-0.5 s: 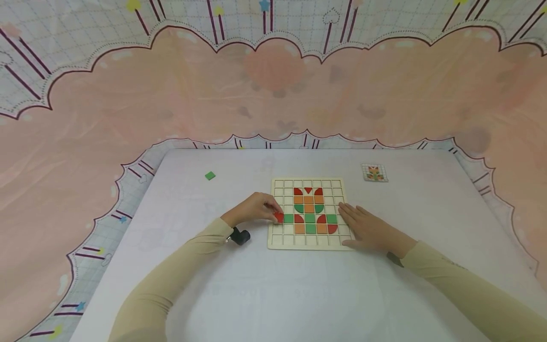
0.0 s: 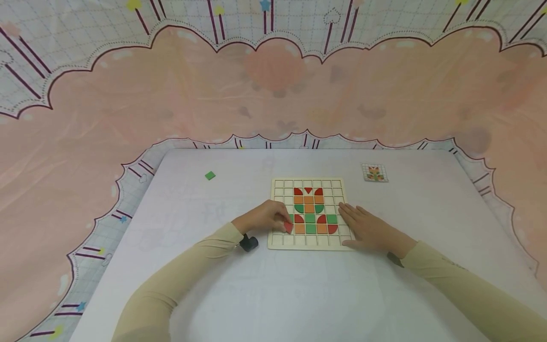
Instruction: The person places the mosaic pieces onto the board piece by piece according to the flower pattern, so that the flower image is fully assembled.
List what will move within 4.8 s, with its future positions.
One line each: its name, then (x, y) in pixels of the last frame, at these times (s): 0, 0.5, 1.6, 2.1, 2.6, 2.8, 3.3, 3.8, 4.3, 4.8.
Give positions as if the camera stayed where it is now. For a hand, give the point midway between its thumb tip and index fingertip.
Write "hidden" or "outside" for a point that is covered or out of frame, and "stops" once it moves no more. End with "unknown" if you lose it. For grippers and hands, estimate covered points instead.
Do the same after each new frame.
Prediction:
left hand: (284, 227) (284, 228) (281, 230) (283, 229) (271, 216) (257, 201) (221, 175) (208, 174) (205, 176) (206, 178)

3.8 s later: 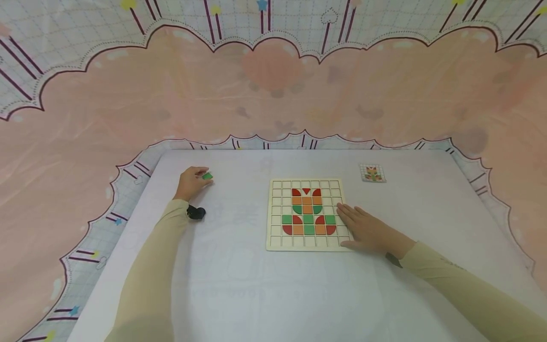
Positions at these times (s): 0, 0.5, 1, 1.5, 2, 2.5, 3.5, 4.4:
green square mosaic tile: (207, 177) (207, 176) (208, 178) (213, 180) (238, 185) (273, 204) (308, 238) (310, 241)
left hand: (205, 175) (202, 177) (203, 179) (207, 180) (233, 186) (267, 204) (301, 238) (301, 241)

